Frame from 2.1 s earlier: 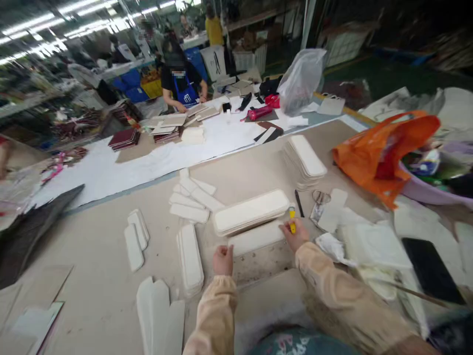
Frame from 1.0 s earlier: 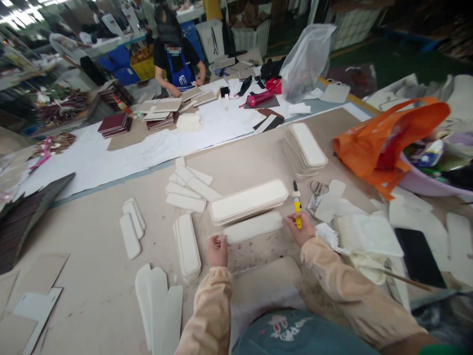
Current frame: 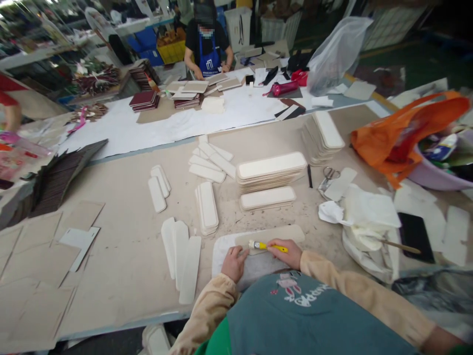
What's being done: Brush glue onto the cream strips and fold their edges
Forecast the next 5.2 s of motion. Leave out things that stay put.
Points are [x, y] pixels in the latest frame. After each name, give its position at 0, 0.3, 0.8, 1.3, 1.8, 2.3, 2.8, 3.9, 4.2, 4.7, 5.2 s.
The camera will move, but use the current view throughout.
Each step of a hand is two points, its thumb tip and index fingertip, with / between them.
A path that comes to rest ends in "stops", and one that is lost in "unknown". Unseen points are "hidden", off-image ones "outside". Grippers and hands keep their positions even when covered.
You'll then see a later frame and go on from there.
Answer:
yellow-handled glue brush: [266, 247] [268, 245] [312, 237] [294, 244] [262, 253] [269, 250] [268, 246] [291, 240] [267, 253] [270, 251] [311, 241]
right hand: [269, 248]/[267, 250] [270, 245]/[268, 247] [312, 238]/[309, 239] [292, 257]/[291, 257] [261, 256]/[258, 258] [271, 253]/[268, 255] [269, 248]/[266, 250] [291, 242]/[287, 243] [270, 256]/[266, 257] [272, 255]/[268, 256] [313, 242]/[306, 242]

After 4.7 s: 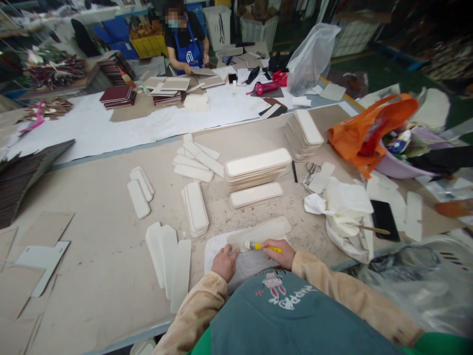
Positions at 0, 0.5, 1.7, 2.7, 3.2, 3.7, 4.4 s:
yellow-handled glue brush: [262, 247] [301, 233] [284, 232] [285, 234] [278, 245] [281, 238] [296, 233]
right hand: [265, 250]/[261, 251] [302, 234]/[296, 234] [287, 244]/[283, 242] [287, 248]/[283, 245] [279, 250]/[273, 250] [280, 244]/[275, 242] [297, 237]/[293, 235]

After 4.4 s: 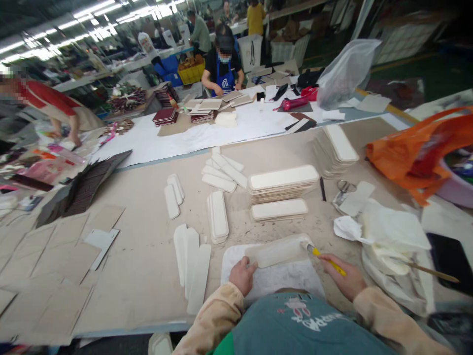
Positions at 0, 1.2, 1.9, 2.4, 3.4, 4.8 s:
yellow-handled glue brush: [322, 257] [330, 269] [335, 257] [339, 261] [319, 228] [322, 231]
thin cream strip: [199, 278] [203, 268] [246, 288] [306, 292] [286, 247] [285, 249]
left hand: [249, 276]/[257, 264] [202, 281]/[204, 276] [238, 285]/[235, 280] [288, 296]/[287, 293] [258, 256]/[254, 250] [258, 258]/[255, 250]
right hand: [323, 262]/[318, 260] [330, 278]/[325, 272] [329, 269]/[330, 272] [330, 271]/[343, 279] [307, 234]/[315, 240] [309, 240]/[318, 241]

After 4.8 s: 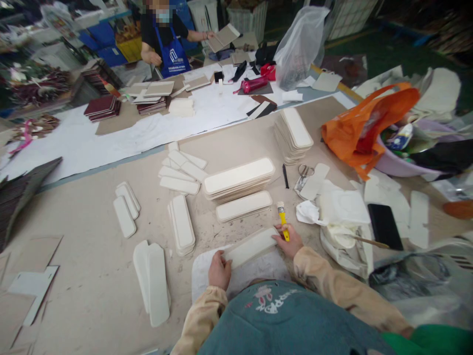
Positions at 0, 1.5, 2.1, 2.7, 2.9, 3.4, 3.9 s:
yellow-handled glue brush: [284, 222] [337, 221] [304, 229] [283, 231] [279, 234] [280, 232] [267, 240]
beige rounded backing strip: [251, 247] [282, 258] [263, 262] [248, 253] [246, 251] [243, 247] [243, 247]
thin cream strip: [251, 248] [283, 260] [264, 263] [248, 254] [246, 251] [243, 247] [243, 247]
left hand: [227, 261]/[225, 253] [266, 289]/[260, 269] [241, 282]/[238, 275] unknown
right hand: [273, 234]/[281, 233] [322, 230]/[337, 224] [291, 238]/[301, 238] [273, 240]/[281, 242] [271, 242]/[277, 244] [274, 247]/[277, 249] [274, 255]/[270, 259]

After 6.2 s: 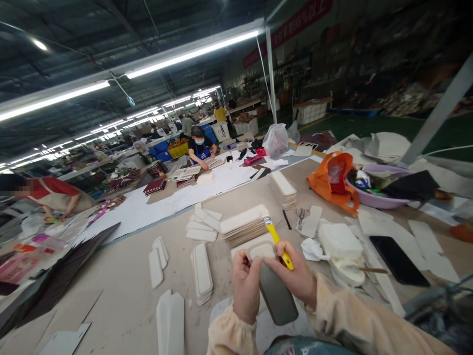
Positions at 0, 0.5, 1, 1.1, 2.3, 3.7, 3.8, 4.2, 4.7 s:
yellow-handled glue brush: [277, 242] [277, 242] [285, 255] [288, 256] [298, 243] [279, 226] [279, 225] [280, 224] [280, 228]
beige rounded backing strip: [273, 286] [274, 284] [253, 272] [254, 272] [261, 270] [253, 245] stops
thin cream strip: [273, 286] [274, 284] [253, 272] [254, 272] [261, 270] [253, 245] stops
left hand: [260, 257]/[256, 256] [257, 254]/[256, 253] [223, 252]/[223, 252] [222, 255]/[222, 253] [234, 279]/[230, 276] [235, 251]/[233, 254] [234, 250]/[233, 253] [234, 252]/[230, 252] [236, 260]/[232, 256]
right hand: [269, 258]/[280, 257] [268, 257]/[279, 256] [275, 280]/[287, 270] [278, 276]/[290, 271] [287, 254]/[298, 253] [270, 231]/[277, 233] [270, 231]/[276, 233] [271, 234]/[276, 234] [272, 241]/[278, 238]

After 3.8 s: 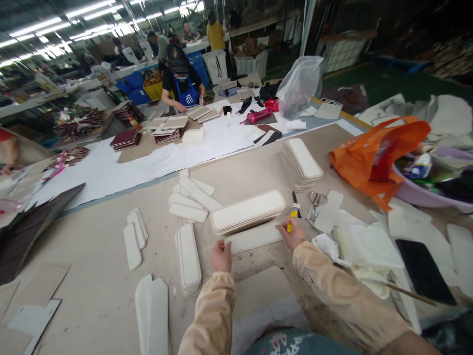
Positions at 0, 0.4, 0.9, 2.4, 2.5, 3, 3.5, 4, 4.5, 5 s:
yellow-handled glue brush: [292, 219] [292, 216] [292, 222] [307, 288] [307, 289] [308, 292] [369, 323] outside [411, 313] [428, 327]
left hand: [229, 242]/[227, 245] [228, 244]/[224, 241] [231, 254]/[226, 247] [225, 341]/[221, 322] [226, 341]/[221, 322] [226, 337]/[220, 319] [226, 334]/[218, 317] [226, 331]/[219, 313] stops
right hand: [278, 224]/[286, 227] [279, 228]/[285, 228] [279, 236]/[286, 233] [299, 312]/[303, 310] stops

